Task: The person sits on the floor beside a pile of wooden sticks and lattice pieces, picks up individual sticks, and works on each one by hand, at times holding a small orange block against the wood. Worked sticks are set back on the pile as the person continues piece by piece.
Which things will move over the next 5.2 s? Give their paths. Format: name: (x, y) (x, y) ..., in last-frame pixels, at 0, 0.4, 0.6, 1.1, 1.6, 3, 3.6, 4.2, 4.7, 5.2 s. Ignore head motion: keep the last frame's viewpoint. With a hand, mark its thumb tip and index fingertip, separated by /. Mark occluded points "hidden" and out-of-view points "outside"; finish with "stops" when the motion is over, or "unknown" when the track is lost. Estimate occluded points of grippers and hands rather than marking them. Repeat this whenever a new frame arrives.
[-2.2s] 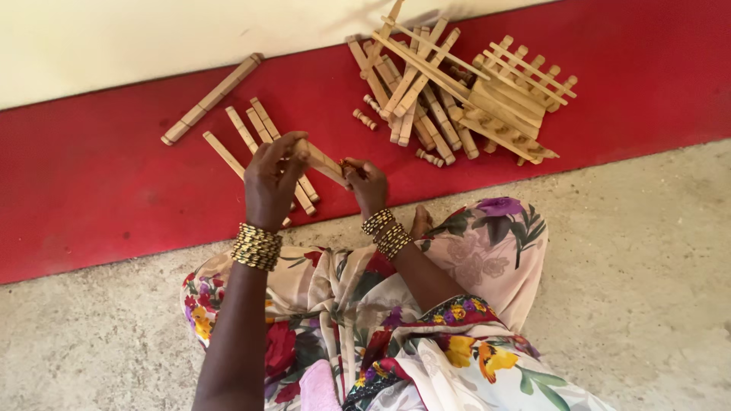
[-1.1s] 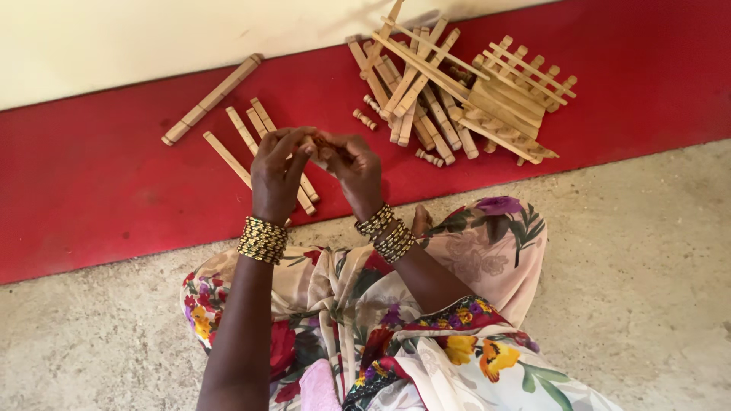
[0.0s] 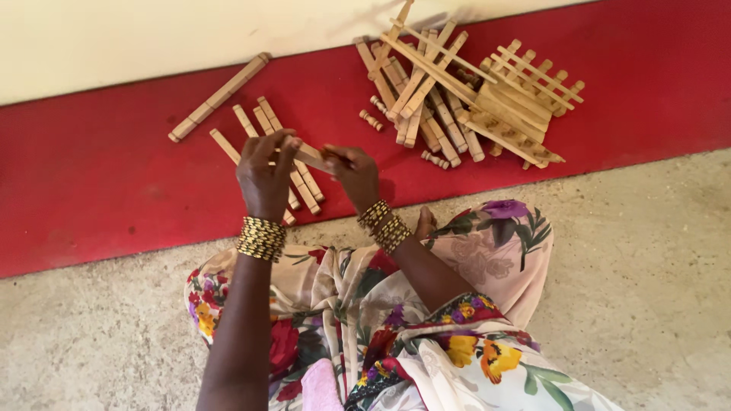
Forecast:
grooved wooden stick: (316, 159) (321, 160) (318, 154) (326, 160) (321, 155) (333, 166) (332, 157) (339, 164) (332, 152) (333, 152)
small orange polishing pad: (330, 155) (348, 166) (324, 149) (356, 172) (323, 148) (370, 184) (332, 140) (373, 182) (347, 151) (343, 149)
left hand: (295, 137)/(290, 132) (302, 137)/(293, 135) (304, 143)/(301, 121) (307, 139)/(301, 128) (312, 142)/(306, 126) (306, 147)/(302, 136) (327, 144)/(312, 141) (323, 143)/(309, 140) (330, 143)/(315, 141) (329, 138)/(313, 138)
right hand: (333, 157)/(331, 146) (346, 166)/(345, 157) (332, 155)/(331, 142) (349, 170)/(349, 164) (330, 154)/(329, 139) (367, 184)/(363, 174) (344, 152)/(340, 138) (373, 174)/(366, 164) (355, 159)/(353, 142) (345, 159)/(343, 140)

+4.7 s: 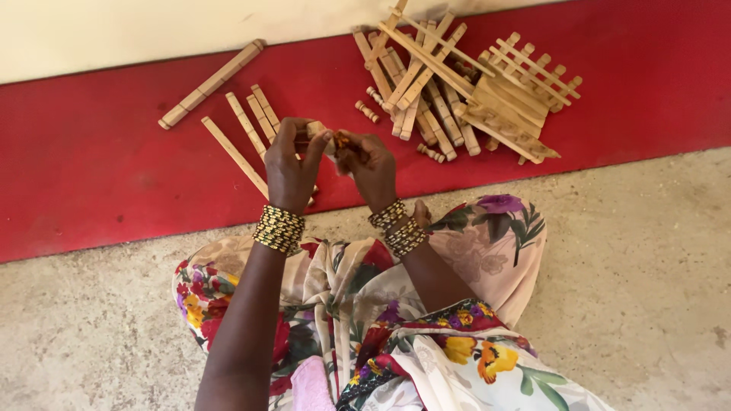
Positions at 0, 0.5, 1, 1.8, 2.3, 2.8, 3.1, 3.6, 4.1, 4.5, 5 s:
grooved wooden stick: (327, 143) (328, 142) (315, 153) (324, 141) (322, 151) (355, 154) (354, 153) (352, 152) (333, 148) (318, 146) (309, 98)
small orange polishing pad: (343, 143) (338, 140) (354, 167) (336, 136) (357, 167) (350, 135) (342, 134) (352, 134) (355, 162) (358, 172) (341, 185)
left hand: (325, 133)/(310, 131) (325, 127)/(308, 128) (294, 128)/(289, 129) (317, 132)/(325, 123) (291, 127)/(292, 127) (351, 147)/(347, 130) (351, 145)/(348, 127) (356, 148)/(352, 131) (340, 154)/(336, 146) (347, 161)/(347, 153) (329, 143)/(334, 150)
right hand: (350, 151)/(348, 134) (340, 151)/(339, 131) (352, 163)/(351, 154) (344, 151)/(342, 134) (354, 164)/(356, 159) (362, 132)/(355, 120) (355, 139)/(346, 125) (357, 130)/(352, 118) (358, 154)/(353, 141) (356, 162)/(352, 155) (337, 179)/(329, 171)

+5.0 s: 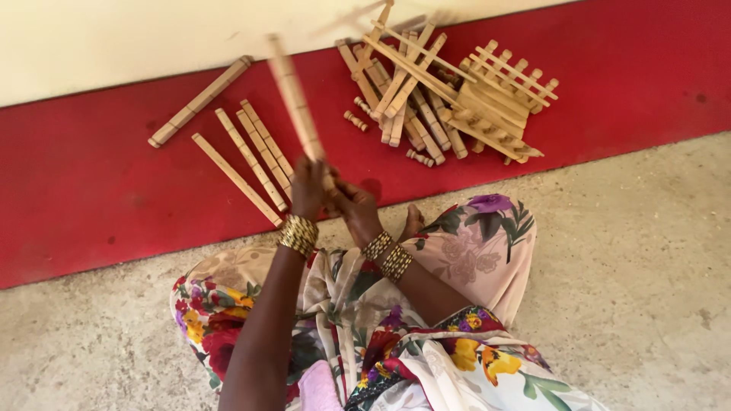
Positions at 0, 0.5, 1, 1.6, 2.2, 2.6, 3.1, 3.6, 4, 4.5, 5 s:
grooved wooden stick: (298, 111) (332, 148) (319, 176) (320, 170) (330, 170) (328, 165) (338, 170) (326, 166) (323, 161) (324, 171) (325, 169)
small orange polishing pad: (333, 194) (337, 178) (333, 168) (345, 173) (345, 164) (343, 163) (353, 166) (340, 163) (334, 154) (360, 174) (360, 170)
left hand: (320, 154)/(325, 160) (319, 182)/(308, 178) (309, 171)/(303, 156) (308, 161)/(302, 148) (314, 170)/(307, 151) (319, 165)/(310, 146) (317, 165)/(309, 147) (318, 168)/(312, 151) (311, 159)/(304, 142) (299, 158)/(290, 155) (300, 159)/(296, 146)
right hand: (329, 188)/(321, 181) (341, 174)/(338, 166) (337, 175)/(329, 154) (340, 172)/(336, 163) (346, 165)/(344, 157) (345, 164)/(343, 156) (359, 154)/(351, 149) (339, 170)/(337, 156) (339, 162)/(337, 152) (348, 171)/(345, 165) (345, 167)/(341, 160)

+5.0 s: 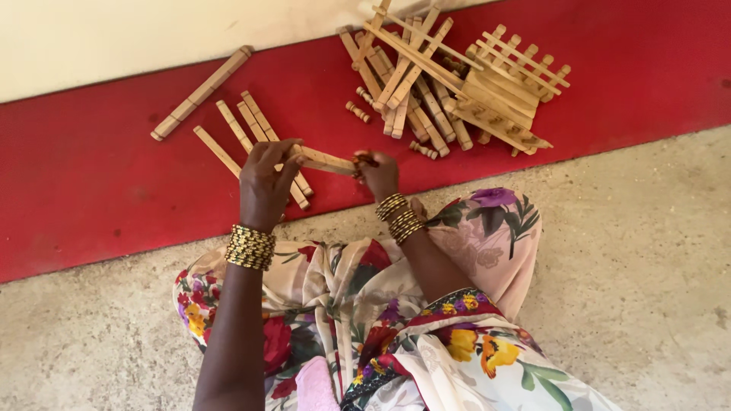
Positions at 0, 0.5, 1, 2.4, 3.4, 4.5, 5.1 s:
grooved wooden stick: (326, 162) (323, 150) (319, 149) (326, 147) (315, 151) (322, 108) (344, 139)
small orange polishing pad: (363, 162) (344, 151) (333, 147) (354, 149) (353, 155) (342, 182) (329, 190)
left hand: (300, 152)/(296, 138) (305, 151)/(298, 126) (319, 149)/(307, 128) (314, 144)/(308, 122) (300, 141)/(279, 122) (332, 148)/(338, 156) (322, 164)/(338, 167)
right hand: (348, 159)/(345, 152) (345, 151)/(345, 141) (343, 146)/(337, 134) (351, 147)/(346, 137) (341, 148)/(339, 140) (340, 170)/(336, 166) (331, 178)/(327, 170)

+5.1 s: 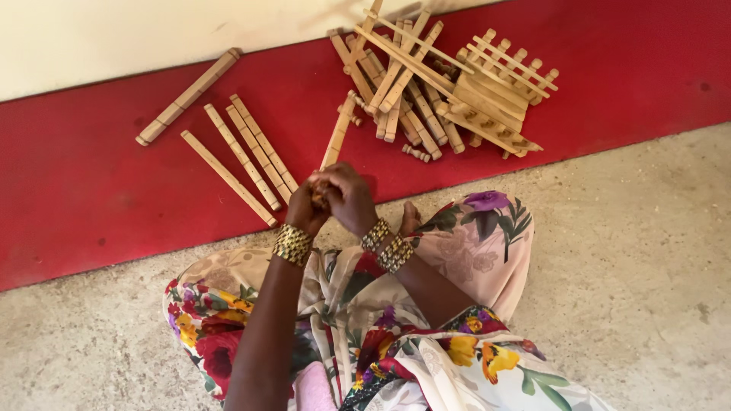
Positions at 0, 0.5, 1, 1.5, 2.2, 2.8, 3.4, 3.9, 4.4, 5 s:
grooved wooden stick: (336, 143) (325, 162) (336, 147) (342, 154) (240, 168) (247, 168) stops
grooved wooden stick: (411, 66) (411, 66) (411, 66) (411, 66) (411, 66) (416, 65) (390, 129) (332, 171) stops
small orange polishing pad: (321, 194) (314, 193) (325, 179) (354, 159) (345, 152) (382, 114) (362, 189) (344, 165) (349, 157) (344, 158)
left hand: (314, 167)/(330, 170) (298, 189)/(316, 198) (327, 197)/(324, 187) (329, 203)/(332, 195) (285, 173)/(275, 179) (362, 167)/(367, 163) (352, 161)/(367, 170) (295, 173)/(294, 171) (300, 171)/(294, 167) (305, 154)/(299, 150)
right hand: (323, 182)/(319, 174) (321, 177)/(314, 172) (333, 171)/(324, 163) (344, 152)/(343, 145) (342, 143)/(338, 137) (381, 98)/(378, 93) (360, 180)/(357, 174) (336, 165)/(333, 156) (347, 156)/(342, 147) (348, 154)/(338, 149)

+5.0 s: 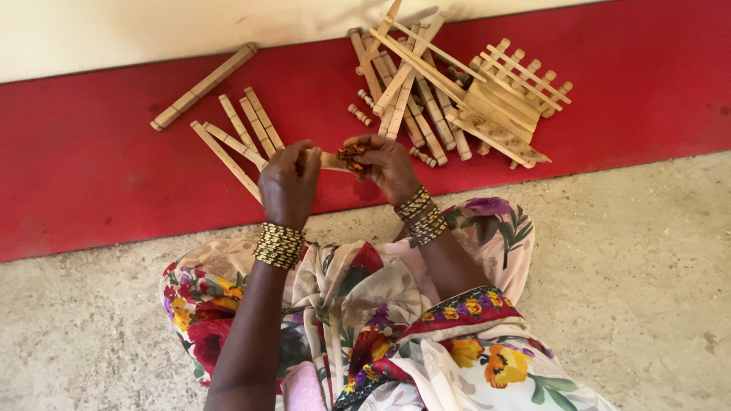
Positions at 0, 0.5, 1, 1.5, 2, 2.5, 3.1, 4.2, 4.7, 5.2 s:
small orange polishing pad: (352, 156) (338, 157) (341, 152) (330, 151) (370, 163) (361, 163) (332, 160) (391, 175) (334, 157) (340, 162)
left hand: (313, 149)/(307, 145) (320, 149)/(311, 141) (325, 146)/(316, 139) (313, 142)/(305, 138) (312, 152)/(305, 143) (306, 157)/(300, 135) (305, 156)/(295, 131) (298, 166)/(292, 146) (309, 165)/(300, 147) (294, 158)/(284, 140)
right hand: (356, 153)/(346, 147) (341, 167)/(332, 139) (349, 157)/(352, 151) (343, 159)/(340, 149) (358, 158)/(354, 150) (357, 161)/(352, 151) (348, 157)/(345, 143) (387, 171)/(387, 173) (350, 159)/(342, 145) (345, 161)/(340, 152)

